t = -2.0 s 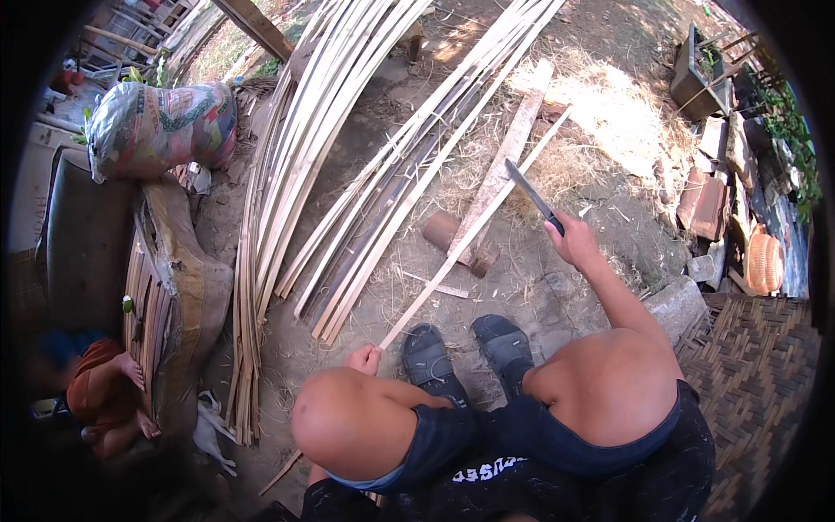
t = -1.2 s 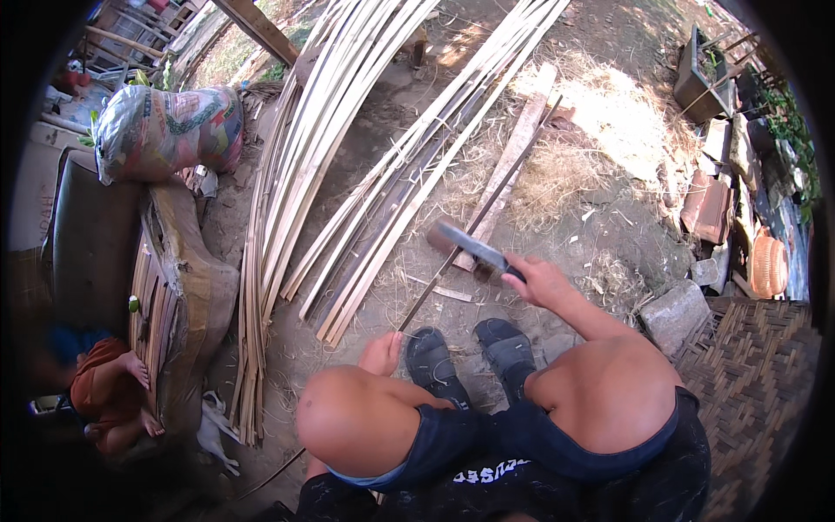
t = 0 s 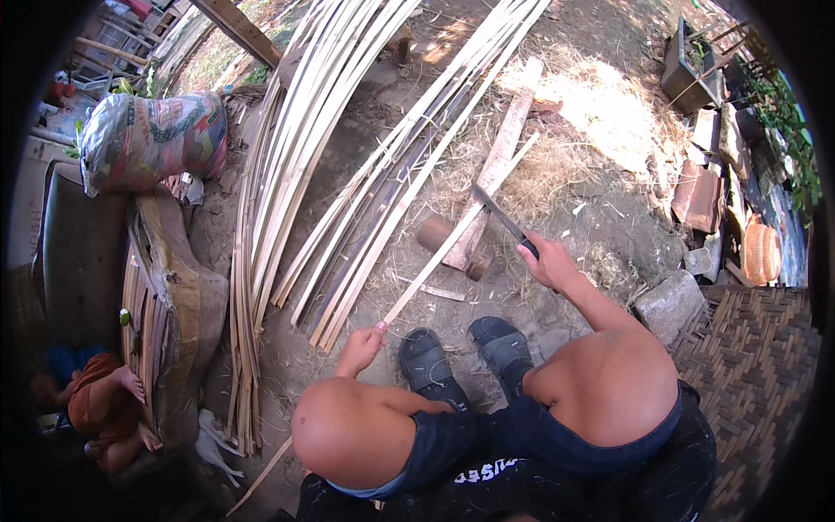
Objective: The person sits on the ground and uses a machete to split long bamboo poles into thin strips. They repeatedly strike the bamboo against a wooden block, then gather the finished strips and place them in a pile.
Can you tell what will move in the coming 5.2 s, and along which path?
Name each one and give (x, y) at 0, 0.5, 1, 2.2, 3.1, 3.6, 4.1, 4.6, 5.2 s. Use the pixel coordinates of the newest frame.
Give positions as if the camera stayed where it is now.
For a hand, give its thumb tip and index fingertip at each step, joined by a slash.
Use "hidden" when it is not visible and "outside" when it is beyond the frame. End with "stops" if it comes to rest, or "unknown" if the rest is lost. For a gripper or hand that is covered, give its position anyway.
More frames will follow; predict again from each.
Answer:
machete with dark handle: (506, 221) (496, 228) (533, 202) (524, 205) (473, 271) (472, 274) (538, 201) (528, 217) (528, 217)
long thin bamboo strip: (398, 307) (393, 322) (380, 348) (413, 326) (413, 315) (400, 321) (394, 322) (423, 298) (294, 411)
left hand: (381, 325)/(383, 345) (384, 335)/(387, 349) (371, 362)/(372, 373) (412, 327)/(412, 339) (418, 301)/(420, 327) (399, 314)/(400, 339) (390, 320)/(397, 344) (416, 296)/(427, 315) (398, 275)/(399, 288)
right hand: (520, 253)/(524, 235) (511, 270)/(514, 252) (545, 235)/(548, 220) (540, 231)/(545, 217) (502, 293)/(504, 277) (501, 295)/(499, 275) (545, 231)/(549, 221) (476, 244)/(470, 255) (529, 301)/(528, 285)

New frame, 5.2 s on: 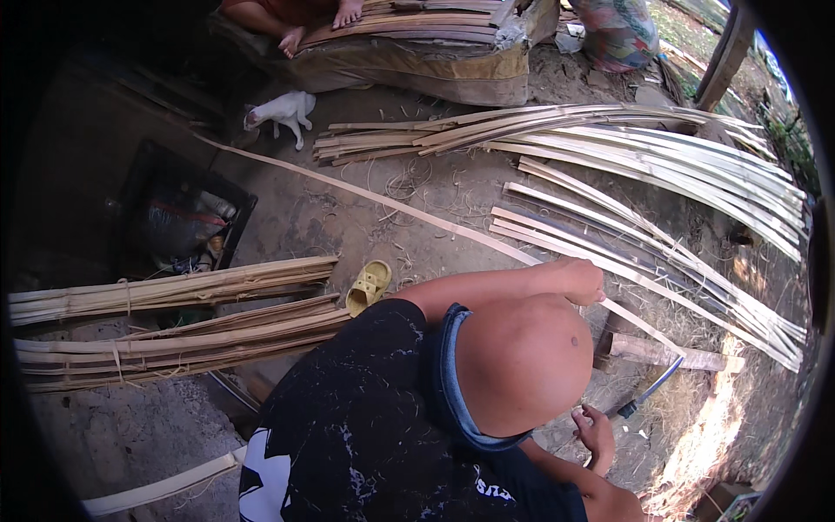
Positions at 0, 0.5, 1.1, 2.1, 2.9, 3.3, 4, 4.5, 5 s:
machete with dark handle: (648, 391) (648, 391) (637, 389) (587, 368) (594, 346) (594, 345) (613, 345) (627, 385) (599, 360)
long thin bamboo strip: (437, 222) (403, 212) (460, 231) stops
long thin bamboo strip: hidden hidden (650, 282) (698, 302) (683, 366) (685, 366) (683, 365) (682, 369) (688, 375)
left hand: (599, 298)/(582, 298) (440, 242)/(440, 237) (572, 257)/(571, 247) (712, 314)/(701, 313) (668, 360)/(668, 358) (672, 367)/(670, 356) (667, 362)/(664, 361) (653, 329)/(656, 327) (575, 321)/(568, 332)
right hand: (576, 413)/(585, 406) (611, 414)/(618, 409) (599, 413)/(623, 410) (564, 393)/(579, 380) (567, 397)/(566, 392) (568, 399)/(564, 397) (580, 393)/(579, 388) (593, 397)/(595, 396) (578, 395)/(594, 388)

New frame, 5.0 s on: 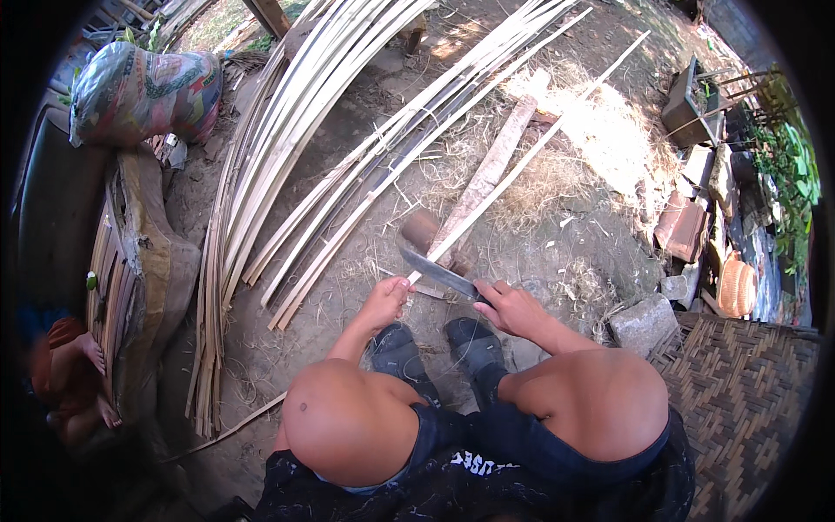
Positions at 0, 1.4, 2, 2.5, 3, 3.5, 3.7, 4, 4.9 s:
machete with dark handle: (450, 279) (509, 228) (488, 230) (476, 237) (492, 223) (514, 215) (505, 217) (504, 215) (460, 257)
long thin bamboo strip: (522, 164) (483, 211) (458, 222) (438, 238) (434, 245) (433, 258) (428, 254) (428, 254) (443, 236)
left hand: (407, 282)/(416, 291) (367, 334)/(359, 335) (345, 334)/(346, 356) (338, 342)/(341, 359) (345, 381)/(344, 391) (387, 341)/(391, 346) (357, 291)/(363, 295) (322, 290)/(324, 290) (390, 293)/(394, 315)
right hand: (484, 304)/(486, 281) (528, 253)/(532, 239) (500, 266)/(502, 251) (491, 281)/(491, 262) (521, 238)/(524, 224) (527, 242)/(533, 231) (518, 242)/(524, 229) (519, 244)/(524, 232) (481, 288)/(482, 270)

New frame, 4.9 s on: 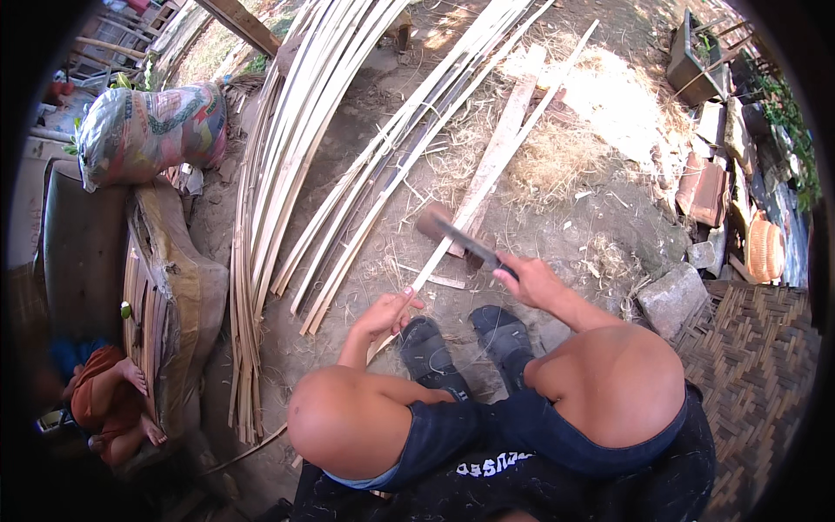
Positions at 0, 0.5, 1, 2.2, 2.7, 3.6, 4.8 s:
machete with dark handle: (475, 247) (506, 212) (497, 220) (501, 212) (497, 213) (489, 224) (462, 267)
long thin bamboo strip: (457, 227) (443, 252) (417, 291) (417, 281) (410, 285) (429, 272) (419, 282)
left hand: (411, 289)/(417, 311) (384, 334)/(389, 355) (393, 322)/(399, 339) (402, 299)/(405, 317) (383, 322)/(388, 342) (418, 291)/(413, 300) (388, 327)/(391, 349)
right hand: (499, 275)/(498, 257) (518, 255)/(519, 236) (520, 246)/(522, 229) (518, 237)/(520, 223) (514, 239)/(518, 224) (510, 251)/(511, 240) (496, 288)/(494, 268)

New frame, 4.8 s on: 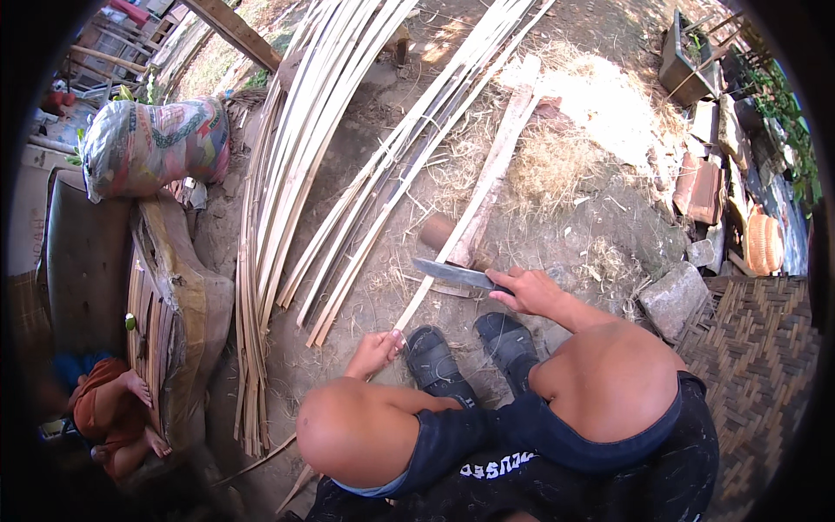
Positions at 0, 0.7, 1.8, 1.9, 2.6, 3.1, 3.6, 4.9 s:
machete with dark handle: (463, 275) (472, 256) (509, 200) (498, 224) (468, 276) (458, 292) (497, 235) (528, 227)
long thin bamboo strip: (421, 292) (401, 318) (368, 364) (361, 374) (396, 336) (404, 319) (394, 326) (321, 394)
left hand: (392, 338)/(395, 359) (388, 335)/(395, 350) (365, 384)/(369, 400) (363, 391)/(368, 407) (406, 335)/(404, 345) (408, 303)/(414, 327) (394, 322)/(400, 346) (326, 374)/(314, 360)
right hand: (497, 295)/(495, 276) (504, 275)/(503, 256) (527, 232)/(530, 214) (523, 244)/(524, 227) (497, 296)/(496, 276) (498, 293)/(496, 274) (523, 252)/(525, 239) (536, 246)/(531, 236)

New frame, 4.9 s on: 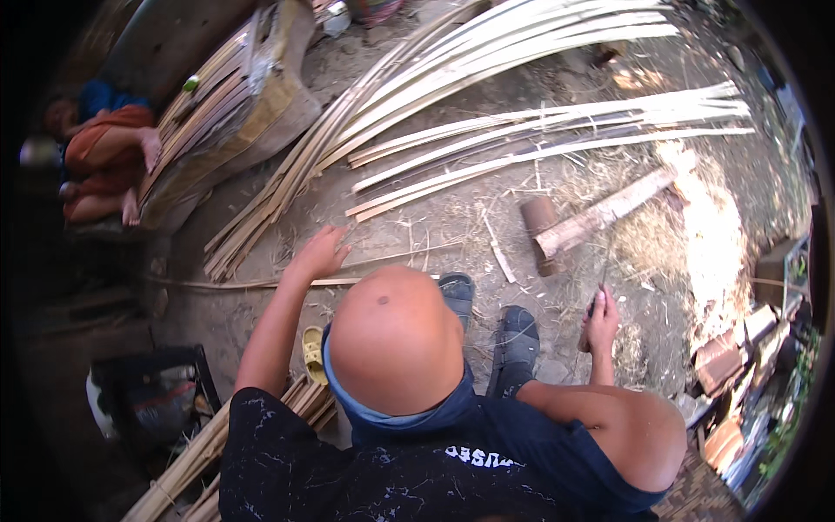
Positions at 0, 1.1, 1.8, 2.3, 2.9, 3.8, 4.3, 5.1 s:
machete with dark handle: (604, 277) (544, 267) (592, 235) (545, 255) (480, 299) (538, 255) (569, 256) (499, 287)
long thin bamboo strip: hidden (624, 92) (640, 220) stops
left hand: (351, 248)/(350, 228) (566, 93)/(554, 100) (624, 225)/(623, 219) stops
right hand: (599, 295)/(599, 285) (537, 305)/(552, 289) (584, 282)/(578, 284) (558, 304)/(549, 307) (525, 331)/(518, 339) (558, 304)/(550, 308) (573, 304)/(562, 311) (543, 318)/(535, 330)

